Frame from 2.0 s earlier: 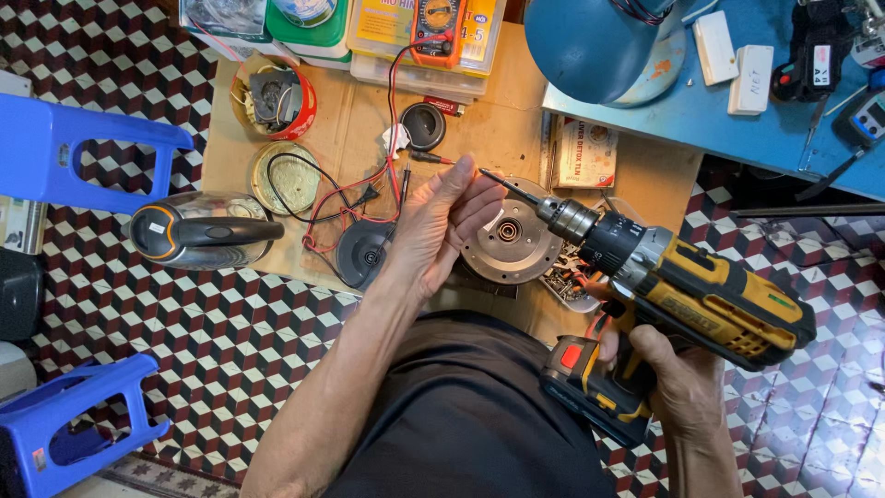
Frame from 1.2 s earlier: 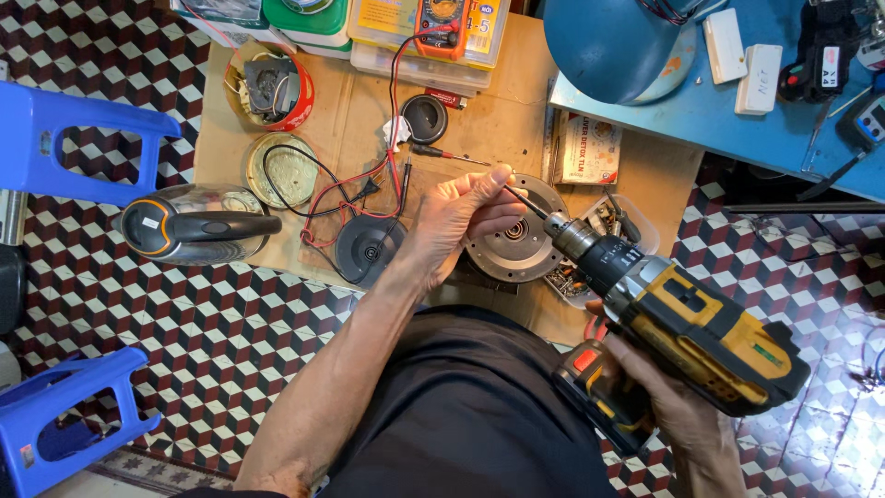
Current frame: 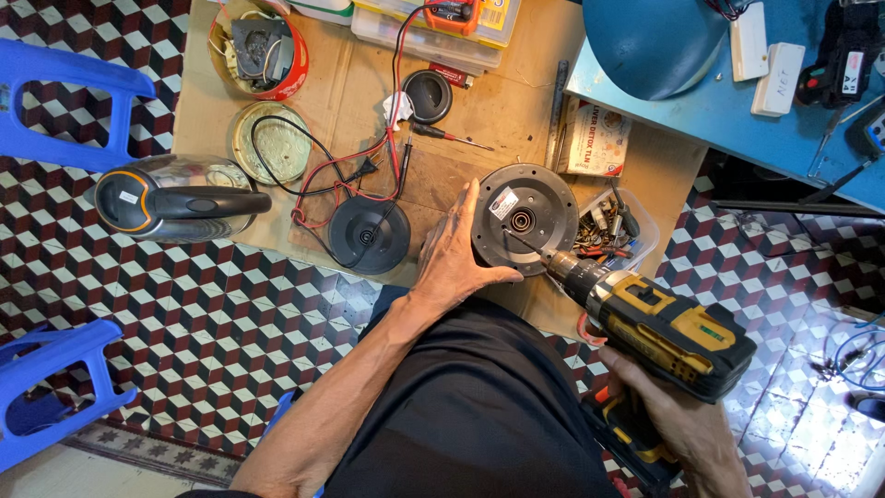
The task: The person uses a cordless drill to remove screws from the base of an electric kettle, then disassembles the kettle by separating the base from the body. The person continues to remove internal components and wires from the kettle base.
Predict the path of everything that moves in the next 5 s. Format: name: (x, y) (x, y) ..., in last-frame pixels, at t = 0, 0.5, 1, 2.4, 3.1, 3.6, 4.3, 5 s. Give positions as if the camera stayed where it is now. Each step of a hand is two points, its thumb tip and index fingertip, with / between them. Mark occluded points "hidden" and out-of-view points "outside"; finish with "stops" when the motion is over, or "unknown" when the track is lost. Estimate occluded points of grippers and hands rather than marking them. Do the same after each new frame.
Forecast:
yellow and black cordless drill: (650, 321) (649, 315) (638, 270) (626, 254) (619, 247) (620, 244) (696, 278) (695, 287)
right hand: (616, 361)/(623, 357) (613, 357)/(622, 352) (606, 314)/(606, 273) (591, 297)/(596, 263) (580, 292)/(581, 251) (586, 290)/(588, 251) (642, 316)/(652, 304) (643, 323)/(661, 327)

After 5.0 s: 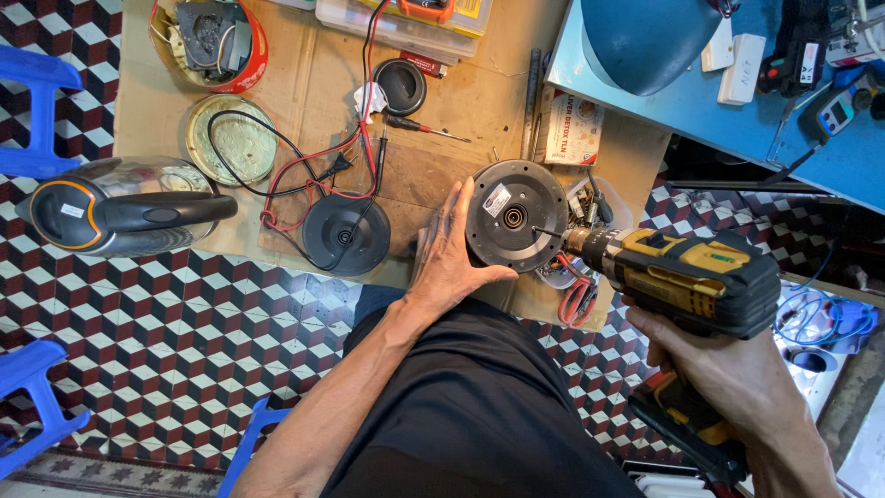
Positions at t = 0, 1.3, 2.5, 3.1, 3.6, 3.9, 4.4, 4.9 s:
yellow and black cordless drill: (678, 277) (656, 261) (651, 254) (655, 272) (670, 299) (655, 304) (628, 307) (566, 338)
left hand: (514, 278)/(465, 181) (512, 276)/(463, 178) (511, 274)/(463, 177) (535, 239)/(535, 213) (529, 238)/(530, 225) (525, 242)/(526, 221) stops
right hand: (633, 314)/(647, 315) (620, 305)/(622, 268) (600, 298)/(602, 249) (606, 310)/(607, 266) (617, 328)/(628, 313) (610, 333)/(613, 316) (586, 340)/(594, 302) (540, 356)/(599, 280)

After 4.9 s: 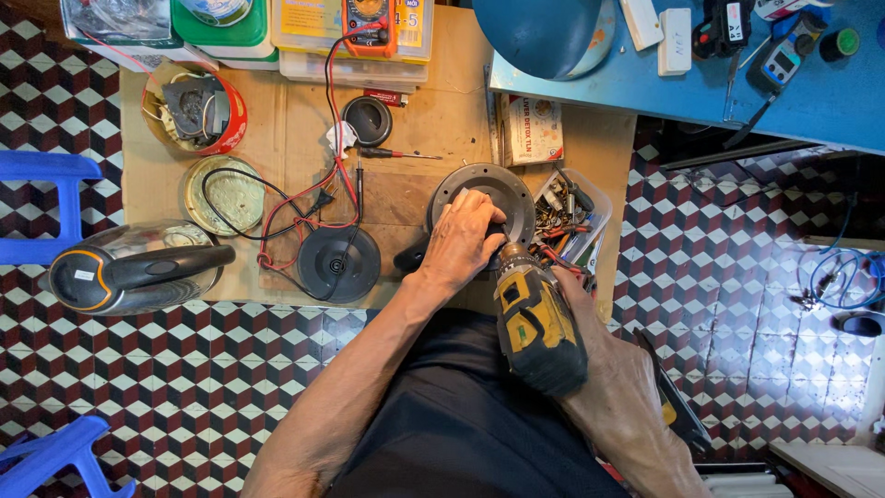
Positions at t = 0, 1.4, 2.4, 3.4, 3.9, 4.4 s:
yellow and black cordless drill: (536, 321) (602, 308) (559, 237) (486, 174) (567, 240) (573, 343)
stainless steel kettle with black base: (481, 217) (475, 217) (463, 220) (438, 236) stops
left hand: (501, 241)/(501, 220) (479, 211)/(471, 211) (412, 197)/(414, 183) (400, 182)/(403, 171) (390, 188)/(391, 174) (397, 228)/(400, 219)
right hand: (517, 343)/(556, 259) (569, 349)/(572, 324) (528, 262)/(543, 239) (466, 199)/(492, 147) (539, 276)/(539, 252) (545, 330)/(547, 310)

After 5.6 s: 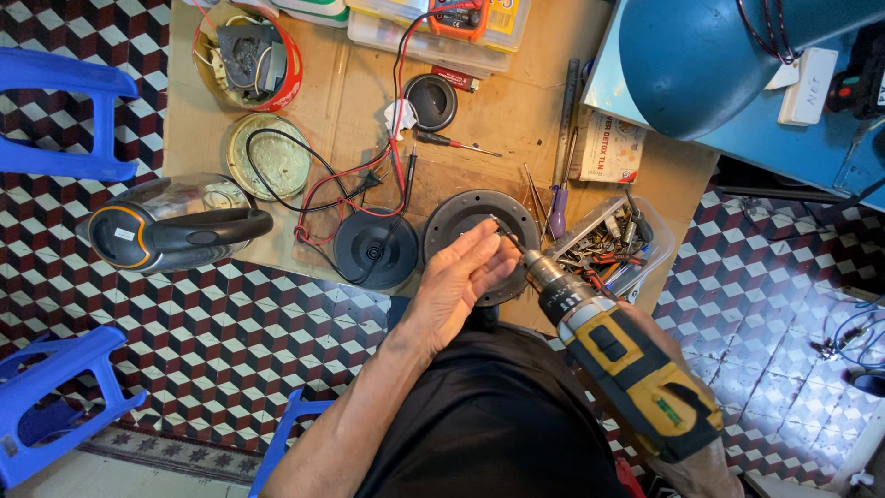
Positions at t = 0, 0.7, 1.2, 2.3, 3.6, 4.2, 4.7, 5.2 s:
yellow and black cordless drill: (625, 362) (692, 294) (681, 281) (612, 197) (621, 219) (627, 235) (610, 243) (612, 246)
left hand: (483, 241)/(493, 224) (498, 260)/(467, 181) (497, 262)/(466, 181) stops
right hand: (594, 370)/(601, 346) (648, 343)/(659, 323) (634, 326)/(649, 300) (572, 271)/(571, 221) (576, 285)/(562, 236) (584, 305)/(578, 252) (579, 303)/(561, 251) (579, 303)/(576, 253)

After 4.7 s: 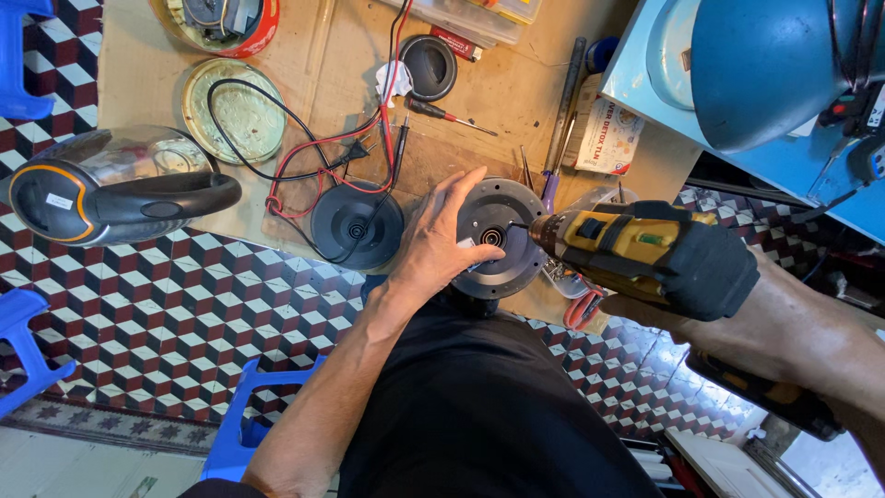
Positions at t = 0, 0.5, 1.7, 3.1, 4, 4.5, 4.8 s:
yellow and black cordless drill: (646, 255) (641, 255) (638, 257) (698, 330) (684, 200) (695, 188) (695, 188)
stainless steel kettle with black base: (492, 238) (491, 238) (489, 235) (476, 230) (468, 234) (460, 223) (470, 231)
clear plastic tub of tools and parts: (566, 274) (566, 274) (566, 274) (566, 274) (566, 274) (566, 274) (654, 279)
left hand: (500, 258)/(479, 168) (498, 257)/(477, 168) (498, 252)/(476, 164) (463, 194)/(455, 152) (456, 190)/(442, 160) (452, 183)/(435, 152) (466, 191)/(447, 160)
right hand: (610, 314)/(588, 256) (605, 311)/(598, 257) (593, 313)/(585, 264) (686, 318)/(666, 303) (659, 193)/(639, 198) (630, 233)/(624, 236) (566, 254)/(575, 240)

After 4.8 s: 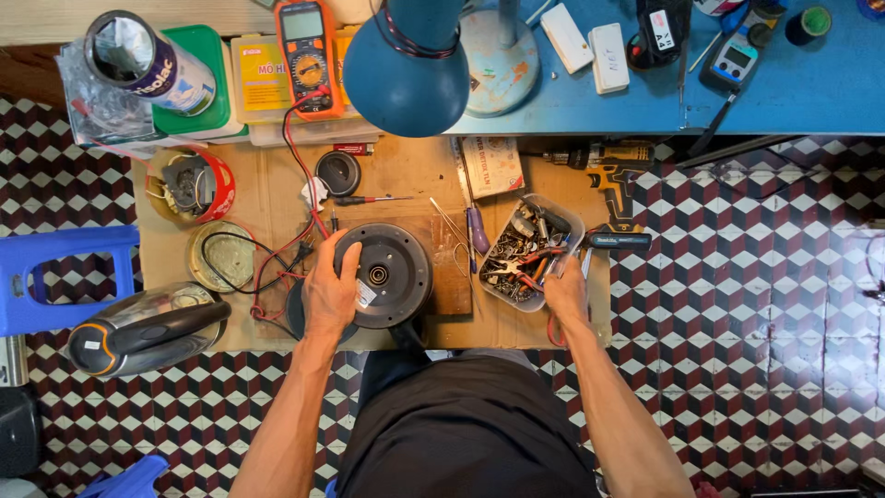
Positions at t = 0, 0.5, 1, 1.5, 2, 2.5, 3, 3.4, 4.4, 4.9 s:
stainless steel kettle with black base: (382, 277) (378, 278) (393, 270) (390, 264) (383, 270) (361, 279) (349, 252) (351, 258) (373, 264) (392, 261)
clear plastic tub of tools and parts: (531, 253) (523, 261) (508, 266) (510, 259) (485, 269) stops
left hand: (354, 247)/(343, 232) (350, 249)/(341, 235) (350, 244)/(341, 228) (343, 241)/(346, 231) (326, 246)/(346, 238) (259, 251)/(320, 249) (308, 246)/(350, 237) (312, 247)/(350, 233) (340, 248)/(379, 242) (324, 258)/(360, 258)
right hand: (552, 273)/(559, 257) (560, 274)/(561, 252) (546, 282)/(550, 277) (544, 265)/(553, 239) (454, 305)/(448, 331) (415, 322)/(427, 314) (335, 351)/(342, 320) (362, 327)/(348, 328) (350, 340)/(353, 326) (401, 323)/(409, 302)

